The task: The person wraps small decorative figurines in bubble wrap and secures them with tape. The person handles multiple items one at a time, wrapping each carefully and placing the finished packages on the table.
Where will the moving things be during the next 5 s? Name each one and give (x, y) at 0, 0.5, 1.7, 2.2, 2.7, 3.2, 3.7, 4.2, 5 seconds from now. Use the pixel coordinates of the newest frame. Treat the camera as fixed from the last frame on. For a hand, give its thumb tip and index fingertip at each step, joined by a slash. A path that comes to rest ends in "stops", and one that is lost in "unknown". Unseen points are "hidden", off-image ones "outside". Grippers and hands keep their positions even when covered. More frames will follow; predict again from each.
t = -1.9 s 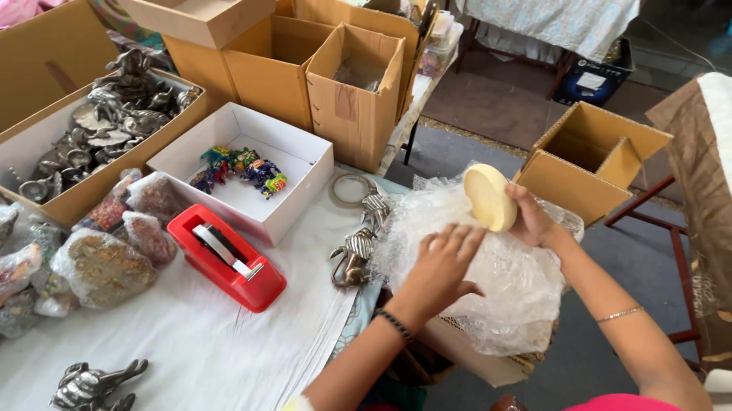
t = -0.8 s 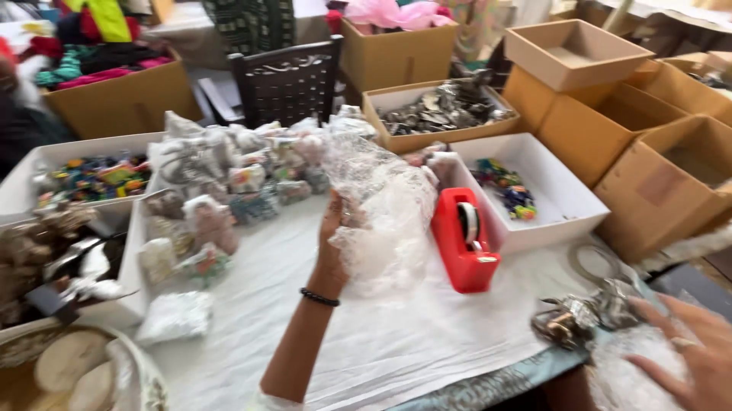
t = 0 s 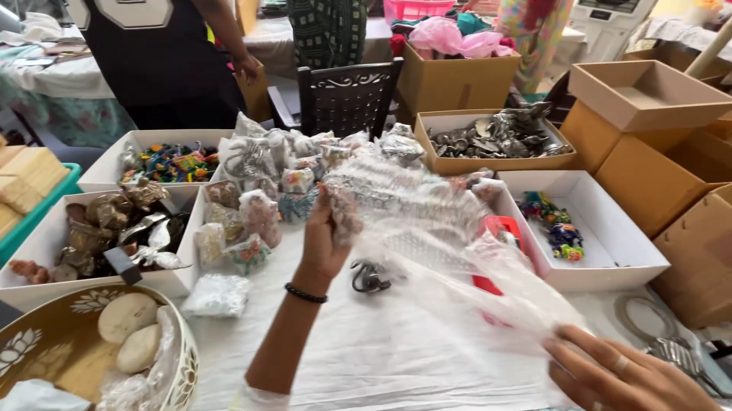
silver metal lion figurine: (369, 276) (369, 276) (430, 254) (472, 249) (472, 249) (472, 249) (463, 244) (461, 238) (402, 279)
clear bubble wrap sheet: (400, 205) (325, 241) (356, 250) (387, 281) (376, 243) (386, 256) (377, 257) (366, 257) (397, 276)
crumpled bubble wrap sheet: (520, 291) outside hidden hidden hidden hidden hidden hidden hidden
left hand: (324, 190)/(337, 192) (328, 251)/(324, 260) (388, 296)/(398, 287) (399, 328)/(424, 327) (361, 278)/(335, 256) (350, 260)/(343, 244) (402, 312)/(404, 284) (403, 316)/(405, 292) (413, 348)/(417, 342)
right hand: (585, 383)/(569, 366) outside (409, 278)/(423, 250) (410, 255)/(417, 230) (430, 247)/(432, 240) (448, 265)/(433, 251) (442, 257)/(459, 231) (456, 253)/(466, 211) (396, 275)/(399, 248)

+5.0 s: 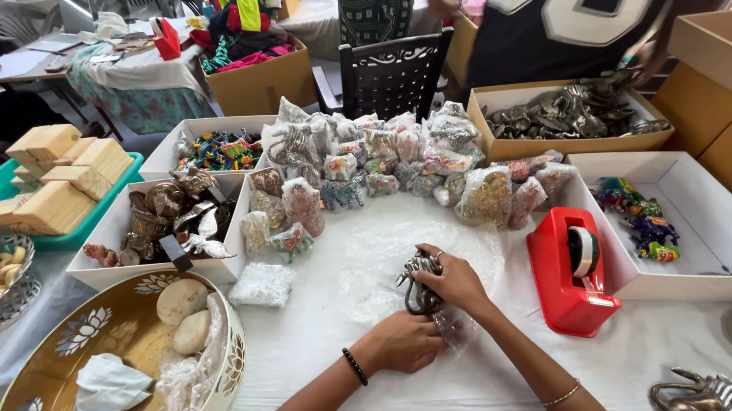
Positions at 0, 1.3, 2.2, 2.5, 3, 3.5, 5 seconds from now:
clear bubble wrap sheet: (417, 277) (434, 288) (433, 292) (433, 291) (422, 286) stops
left hand: (434, 356)/(438, 350) (421, 312)/(419, 295) (376, 268)/(370, 253) (376, 289)/(370, 277) (354, 270)/(356, 262) (325, 260)/(331, 247) (392, 290)/(394, 270)
right hand: (415, 276)/(419, 246) (417, 280)/(438, 262) (429, 283)/(459, 287) (429, 284)/(457, 287) (427, 280)/(455, 284) (425, 277)/(453, 285) (441, 282)/(448, 279)

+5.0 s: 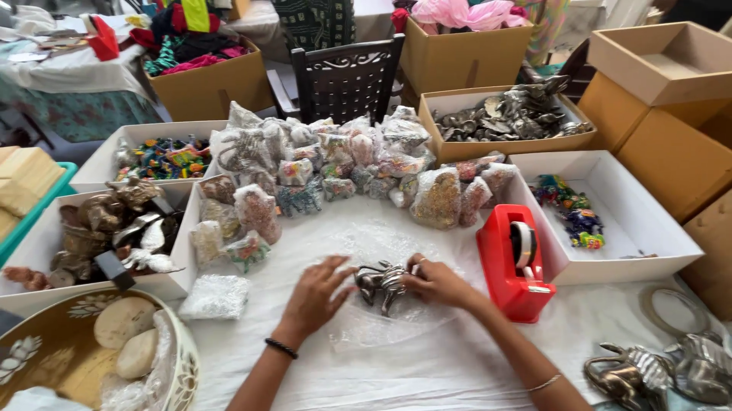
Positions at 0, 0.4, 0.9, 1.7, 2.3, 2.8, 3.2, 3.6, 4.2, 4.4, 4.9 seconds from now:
clear bubble wrap sheet: (383, 288) (386, 296) (390, 307) (390, 307) (396, 307) (400, 305) (395, 298) (402, 303) (391, 301) stops
left hand: (354, 289)/(355, 268) (348, 314)/(367, 288) (329, 274)/(314, 262) (312, 289)/(341, 273) (313, 295)/(336, 302) (389, 244)/(383, 228) (401, 228)/(393, 224) (387, 229)/(390, 213) (322, 336)/(331, 313) (339, 336)/(347, 315) (298, 301)/(335, 288)
right hand: (402, 278)/(409, 274) (448, 356)/(417, 298) (426, 304)/(420, 299) (446, 278)/(425, 240) (450, 281)/(442, 235) (452, 298)/(454, 244) (455, 304)/(457, 248) (460, 302)/(447, 240) (467, 285)/(420, 275) (458, 301)/(428, 291) (409, 298)/(384, 259)

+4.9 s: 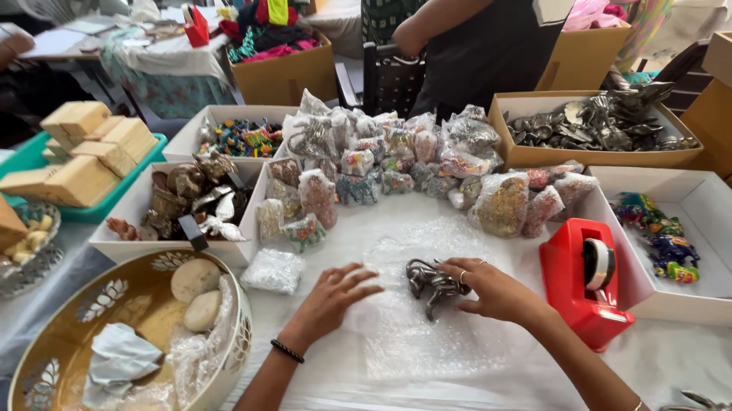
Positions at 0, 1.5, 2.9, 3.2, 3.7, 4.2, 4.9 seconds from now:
silver metal lion figurine: (436, 283) (419, 283) (417, 279) (420, 281) (428, 282) (434, 282) (427, 278)
clear bubble wrap sheet: (435, 306) (435, 306) (431, 322) (433, 322) (438, 323) (438, 319) (419, 282)
left hand: (346, 293)/(382, 286) (354, 294)/(374, 287) (395, 371)/(410, 338) (389, 376)/(405, 341) (389, 378)/(408, 337) (386, 374)/(406, 334) (335, 287)/(370, 288)
right hand: (457, 307)/(435, 264) (430, 304)/(414, 265) (429, 297)/(410, 262) (431, 297)/(413, 261) (438, 301)/(422, 262) (447, 300)/(434, 263) (509, 297)/(483, 277)

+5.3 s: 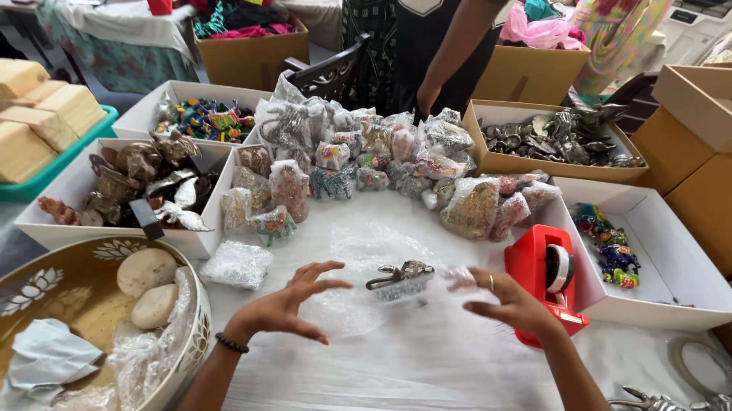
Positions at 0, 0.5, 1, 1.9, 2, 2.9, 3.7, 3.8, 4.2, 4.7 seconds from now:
clear bubble wrap sheet: (383, 280) (394, 260) (398, 260) (397, 263) (396, 264) (396, 269) (403, 271) (403, 272) (405, 272) (394, 274)
left hand: (325, 346)/(350, 286) (345, 254)/(343, 250) (342, 263)/(355, 271) (362, 297)/(357, 269) (361, 298)/(355, 274) (370, 252)/(370, 243) (370, 255)/(364, 252) (375, 254)/(368, 247) (374, 262)/(390, 267) (396, 303)/(395, 282)
right hand: (465, 305)/(455, 275) (454, 247)/(452, 229) (458, 251)/(455, 248) (457, 246)/(454, 241) (451, 246)/(455, 239) (405, 297)/(404, 256) (413, 295)/(404, 259) (414, 295)/(405, 260) (414, 295)/(405, 258) (410, 280)/(399, 245)

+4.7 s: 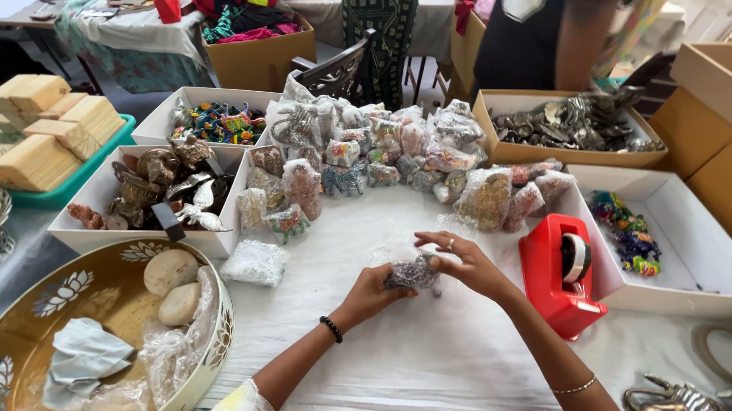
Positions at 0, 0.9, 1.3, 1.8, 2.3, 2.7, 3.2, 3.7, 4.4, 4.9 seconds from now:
silver metal lion figurine: (412, 274) (417, 275) (418, 269) (420, 268) (430, 272) (423, 273) (431, 276) (429, 277) (431, 276) (429, 307)
clear bubble wrap sheet: (412, 266) (421, 269) (422, 265) (428, 263) (435, 267) (440, 265) (438, 267) (435, 269) (436, 270) (428, 279)
left hand: (414, 294)/(412, 274) (416, 292)/(407, 259) (415, 288)/(409, 258) (414, 287)/(421, 247) (439, 289)/(431, 242) (430, 290)/(431, 256) (436, 290)/(440, 259) (434, 290)/(432, 255) (433, 290)/(433, 259) (417, 328)/(438, 305)
right hand: (427, 272)/(416, 238) (412, 246)/(410, 247) (453, 282)/(444, 250) (456, 267)/(443, 254) (449, 254)/(448, 257) (460, 262)/(461, 255) (459, 259)/(454, 250) (451, 260)/(446, 250) (458, 267)/(448, 243) (466, 244)/(476, 227)

